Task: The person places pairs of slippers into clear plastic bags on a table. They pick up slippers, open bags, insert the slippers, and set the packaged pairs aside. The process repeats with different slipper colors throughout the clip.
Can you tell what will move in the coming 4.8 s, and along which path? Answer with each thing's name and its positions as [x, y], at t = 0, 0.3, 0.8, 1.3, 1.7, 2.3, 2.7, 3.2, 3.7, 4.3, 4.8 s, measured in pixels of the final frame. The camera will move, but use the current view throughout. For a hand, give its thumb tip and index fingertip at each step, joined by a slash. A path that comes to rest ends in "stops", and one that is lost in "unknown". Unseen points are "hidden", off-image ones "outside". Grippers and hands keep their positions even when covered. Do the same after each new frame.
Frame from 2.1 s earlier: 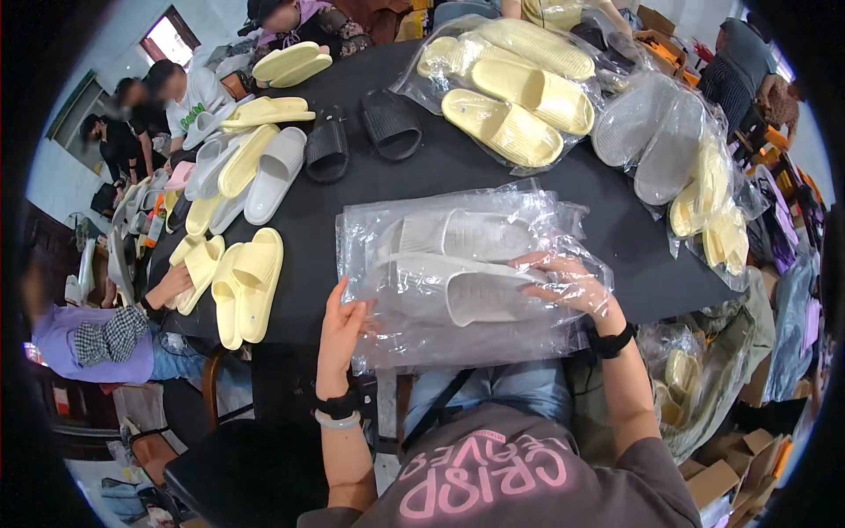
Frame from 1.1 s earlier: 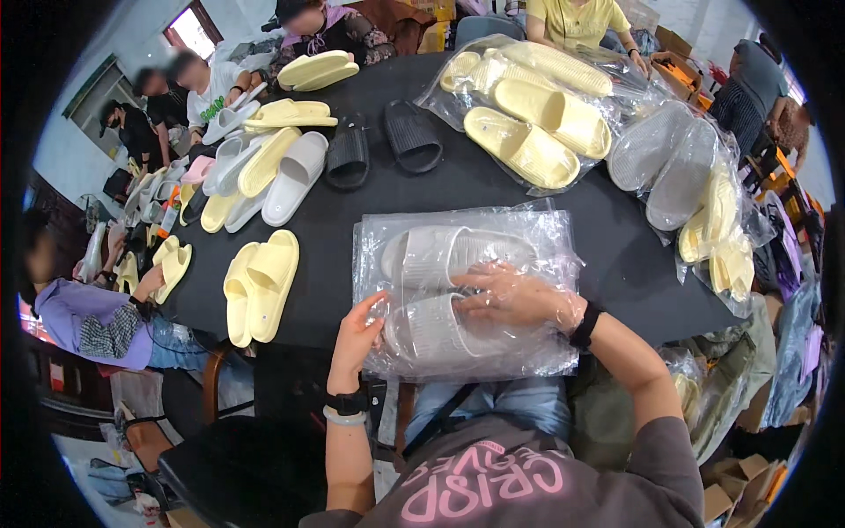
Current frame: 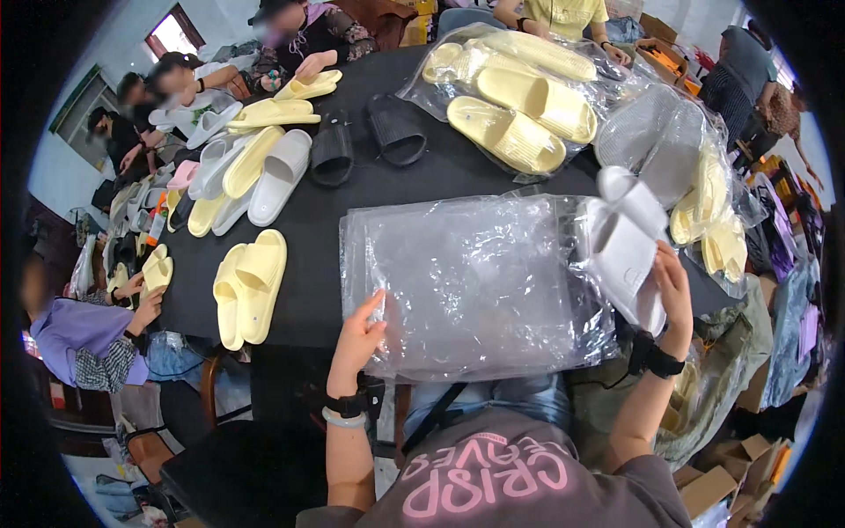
pair of light gray slippers: [629, 248] [639, 239] [488, 290] [523, 279] [523, 281] [523, 279] [523, 277] [525, 278] [419, 282] [418, 290] [346, 296]
clear plastic bag: [478, 286] [464, 287] [462, 285] [447, 286] [451, 289] [449, 283] [443, 286] [443, 285] [458, 280] [449, 280] [449, 280]
left hand: [383, 328]/[382, 294] [388, 329]/[380, 289] [388, 330]/[378, 288] [382, 336]/[359, 297] [377, 361]/[360, 342] [368, 339]/[350, 318] [358, 280]/[357, 265] [362, 282]/[364, 266] [351, 277]/[350, 264] [445, 314]/[436, 274] [346, 307]/[337, 293]
right hand: [654, 261]/[645, 254] [668, 288]/[666, 266] [491, 317]/[483, 298] [531, 293]/[527, 276] [527, 291]/[524, 270] [522, 293]/[520, 271] [513, 297]/[513, 275] [522, 294]/[520, 275] [427, 298]/[421, 268] [512, 301]/[516, 270] [508, 305]/[514, 270]

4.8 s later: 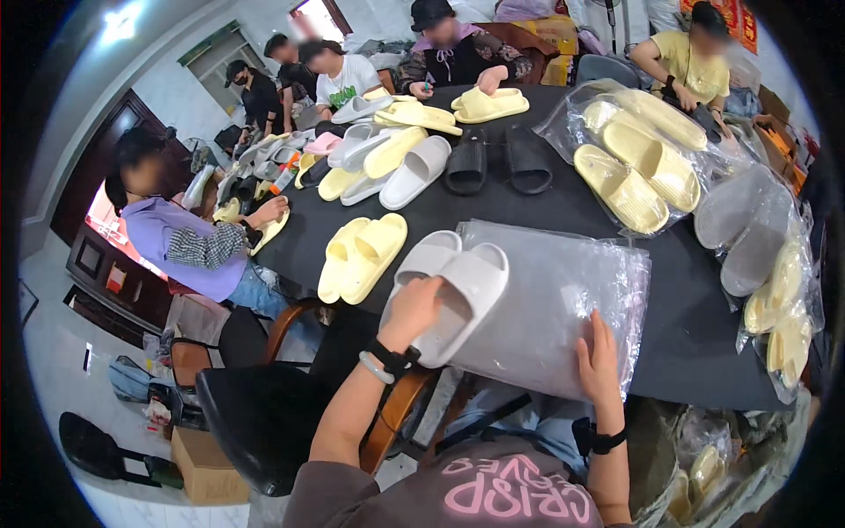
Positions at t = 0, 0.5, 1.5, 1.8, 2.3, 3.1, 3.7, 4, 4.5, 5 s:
pair of light gray slippers: [446, 290] [371, 263] [335, 247] stops
pair of yellow slippers: [636, 177] [636, 177] [636, 177] [636, 177] [636, 177] [629, 184] [701, 133] [630, 247] [572, 294] [572, 294]
clear plastic bag: [631, 177] [631, 177] [631, 177] [631, 177] [631, 177] [623, 179] [697, 134] [631, 252] [586, 300] [578, 304]
left hand: [442, 301]/[438, 287] [364, 272]/[365, 259] [436, 301]/[427, 284] [454, 302]/[441, 282] [466, 310]/[457, 281] [476, 312]/[465, 285] stops
right hand: [582, 344]/[598, 313] [580, 348]/[597, 315] [572, 358]/[581, 329] [633, 350]/[660, 325] [659, 311]/[677, 281] [674, 197]/[682, 188] [751, 204]/[746, 186] [599, 323]/[598, 302] [466, 371]/[428, 374] [641, 345]/[658, 328]

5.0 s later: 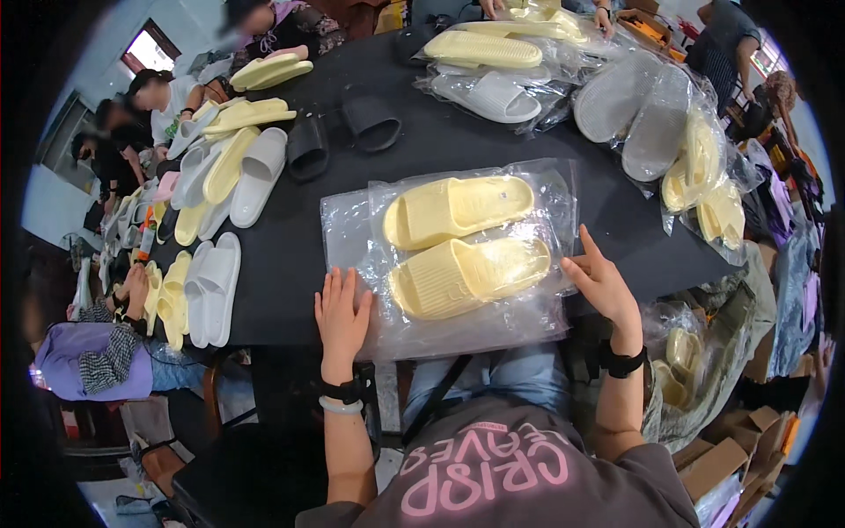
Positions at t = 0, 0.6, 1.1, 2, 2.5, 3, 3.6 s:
pair of yellow slippers: [466, 246] [466, 246] [466, 246] [424, 255] [577, 246] [403, 302] [499, 269]
clear plastic bag: [475, 247] [465, 251] [438, 259] [435, 257] [440, 266] [424, 257] [424, 257]
left hand: [367, 295]/[350, 270] [371, 285]/[357, 260] [335, 303]/[333, 281] [364, 283]/[348, 260] [389, 296]/[370, 261] [392, 312]/[369, 277] [396, 304]/[368, 264]
right hand: [563, 266]/[574, 240] [544, 204]/[522, 197] [526, 260]/[509, 238] [429, 275]/[421, 268] [587, 262]/[583, 260] [407, 334]/[395, 307] [537, 286]/[526, 269]

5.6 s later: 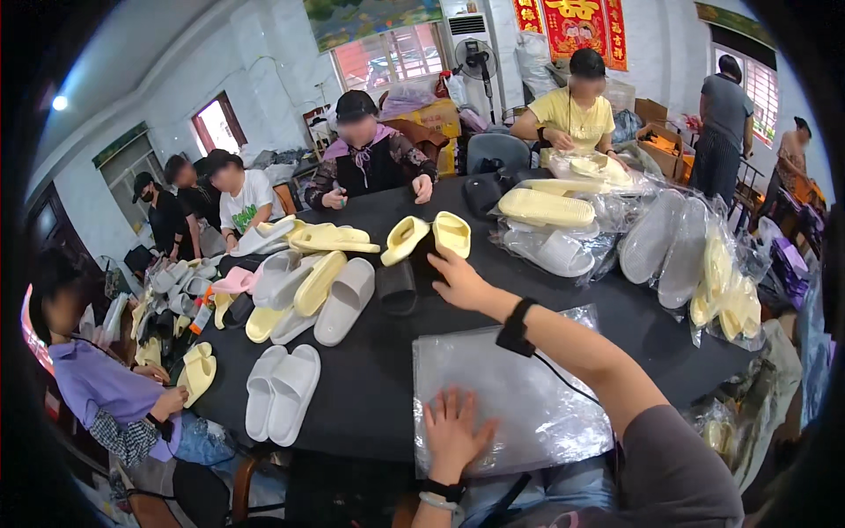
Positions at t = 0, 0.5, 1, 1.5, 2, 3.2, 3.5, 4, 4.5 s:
clear plastic bag: [512, 393] [516, 390] [509, 393] [502, 395] [485, 390] [485, 390] hidden hidden hidden
pair of yellow slippers: [713, 275] [713, 275] [713, 275] [713, 275] [709, 274] [566, 372] [529, 389] stops
clear plastic bag: [713, 280] [713, 280] [713, 280] [713, 280] [708, 277] [558, 362] [523, 387] stops
left hand: [492, 420]/[469, 391] [485, 423]/[463, 393] [441, 425]/[407, 398] [437, 432]/[411, 403] [471, 438]/[456, 409] [494, 438]/[475, 407] [489, 442]/[474, 405] [419, 425]/[420, 410] [417, 436]/[408, 421]
right hand: [437, 287]/[430, 258] [551, 448]/[553, 406] [584, 424]/[599, 381] [586, 421]/[599, 385] [698, 304]/[729, 275] [626, 313]/[616, 304] [577, 338]/[578, 304] [597, 396]/[600, 380] [604, 395]/[604, 395]

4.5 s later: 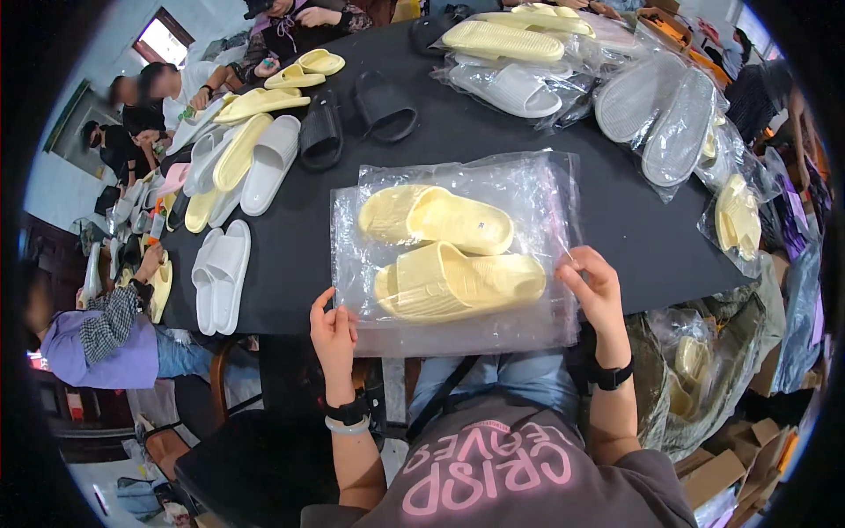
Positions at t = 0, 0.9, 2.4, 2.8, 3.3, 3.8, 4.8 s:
pair of yellow slippers: [449, 251] [441, 256] [411, 176] [350, 64] [364, 74] stops
clear plastic bag: [465, 244] [461, 248] [458, 258] [453, 258] [460, 256] [458, 252] [455, 260]
left hand: [341, 306]/[333, 289] [375, 283]/[363, 257] [419, 293]/[377, 260] [419, 292]/[377, 259] [419, 294]/[377, 259] [359, 288]/[322, 264] [381, 219]/[361, 191]
right hand: [559, 272]/[560, 272] [468, 280]/[450, 273] [390, 154]/[395, 154] [361, 107]/[346, 88] [483, 314]/[478, 270] [570, 284]/[591, 244] [490, 226]/[498, 185]

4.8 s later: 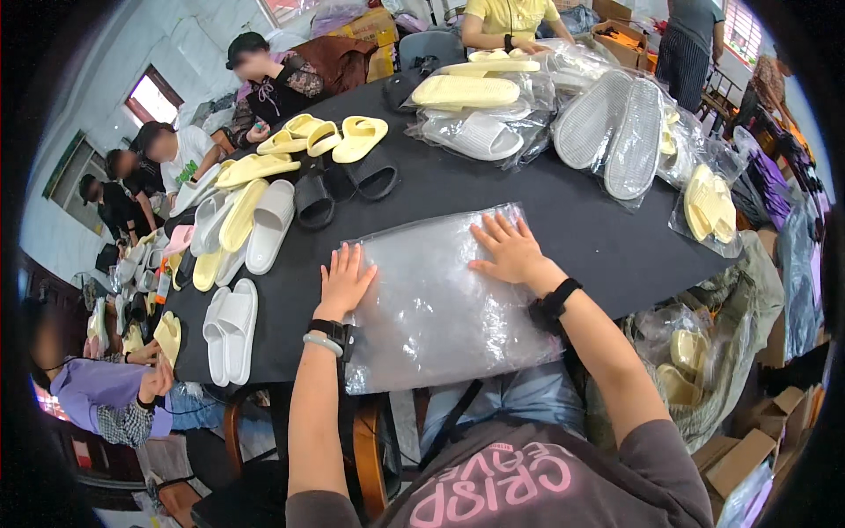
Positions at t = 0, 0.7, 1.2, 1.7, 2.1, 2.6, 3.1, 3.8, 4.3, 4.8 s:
pair of light gray slippers: [611, 129] [611, 129] [611, 129] [616, 131] [597, 138] [440, 184] [337, 220] [453, 282] stops
clear plastic bag: [614, 129] [614, 129] [614, 129] [618, 132] [596, 141] [429, 182] [337, 226] [462, 284] stops
left hand: [375, 270]/[355, 246] [363, 371]/[347, 346] [355, 366]/[340, 347] [365, 350]/[342, 323] [365, 357]/[347, 327] [388, 338]/[376, 317] [395, 338]/[380, 319] [367, 336]/[366, 323] [353, 335]/[346, 313] [380, 320]/[370, 296]
right hand: [473, 263]/[476, 226] [537, 358]/[540, 313] [545, 342]/[553, 303] [649, 154]/[668, 149] [634, 156]/[626, 162] [536, 231]/[519, 178] [458, 216]/[437, 161] [581, 257]/[587, 240] [576, 246]/[580, 223] [537, 290]/[514, 297]

